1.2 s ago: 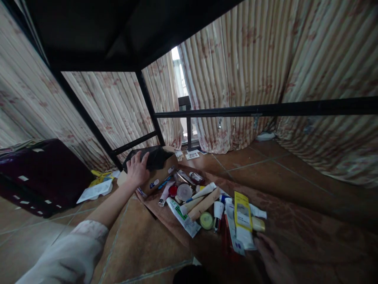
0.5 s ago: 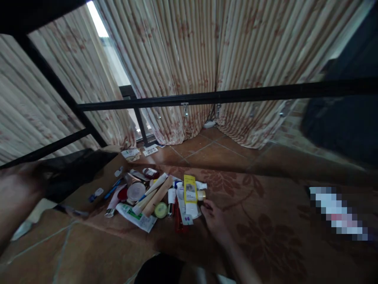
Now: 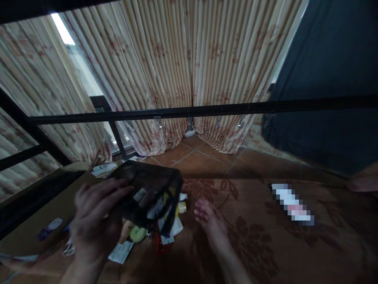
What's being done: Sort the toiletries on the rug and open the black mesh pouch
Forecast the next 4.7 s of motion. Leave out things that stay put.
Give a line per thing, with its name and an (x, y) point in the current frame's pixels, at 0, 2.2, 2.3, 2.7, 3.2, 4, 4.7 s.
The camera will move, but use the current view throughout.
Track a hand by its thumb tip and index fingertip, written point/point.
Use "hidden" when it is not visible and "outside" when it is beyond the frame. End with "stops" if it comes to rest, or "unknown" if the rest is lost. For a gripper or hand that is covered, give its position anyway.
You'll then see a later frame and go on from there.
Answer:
black mesh pouch: (148, 193) (197, 222) stops
white tube with purple print: (167, 230) (167, 230) (162, 231) (158, 227) (140, 223) (135, 220) (135, 220)
left hand: (122, 202)/(130, 193) (173, 211)/(161, 195) (170, 212)/(160, 195) (162, 208)/(162, 197) (153, 207)/(156, 197) (176, 208)/(175, 194) (181, 231)/(185, 203)

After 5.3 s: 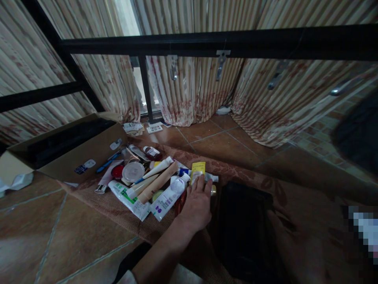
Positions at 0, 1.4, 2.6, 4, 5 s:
black mesh pouch: (246, 227) (246, 227) (246, 227) (255, 219) (247, 215)
yellow tube with white cap: (198, 178) (165, 170) (166, 181) stops
left hand: (204, 208)/(210, 181) (156, 169)/(159, 162) (221, 205)/(224, 194) (228, 219)/(233, 183) (216, 203)/(223, 183)
right hand: (270, 212)/(270, 209) (266, 211)/(266, 211) (269, 217)/(268, 209) (280, 226)/(279, 201) (282, 218)/(275, 207)

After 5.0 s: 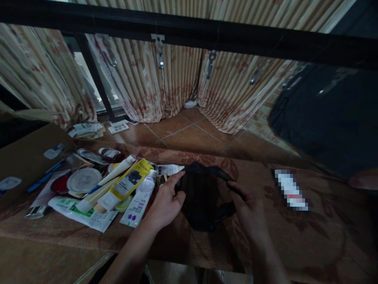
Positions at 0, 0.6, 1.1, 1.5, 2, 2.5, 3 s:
black mesh pouch: (204, 196) (208, 195) (211, 196) (213, 201) (210, 203) stops
left hand: (179, 192)/(186, 172) (192, 191)/(192, 173) (196, 194)/(199, 180) (185, 184)/(188, 174) (190, 188)/(190, 178) (197, 193)/(194, 179) (210, 222)/(210, 193)
right hand: (231, 190)/(228, 182) (228, 187)/(228, 183) (227, 188)/(226, 183) (227, 193)/(227, 185) (222, 191)/(221, 182) (220, 191)/(219, 185) (219, 191)/(218, 185)

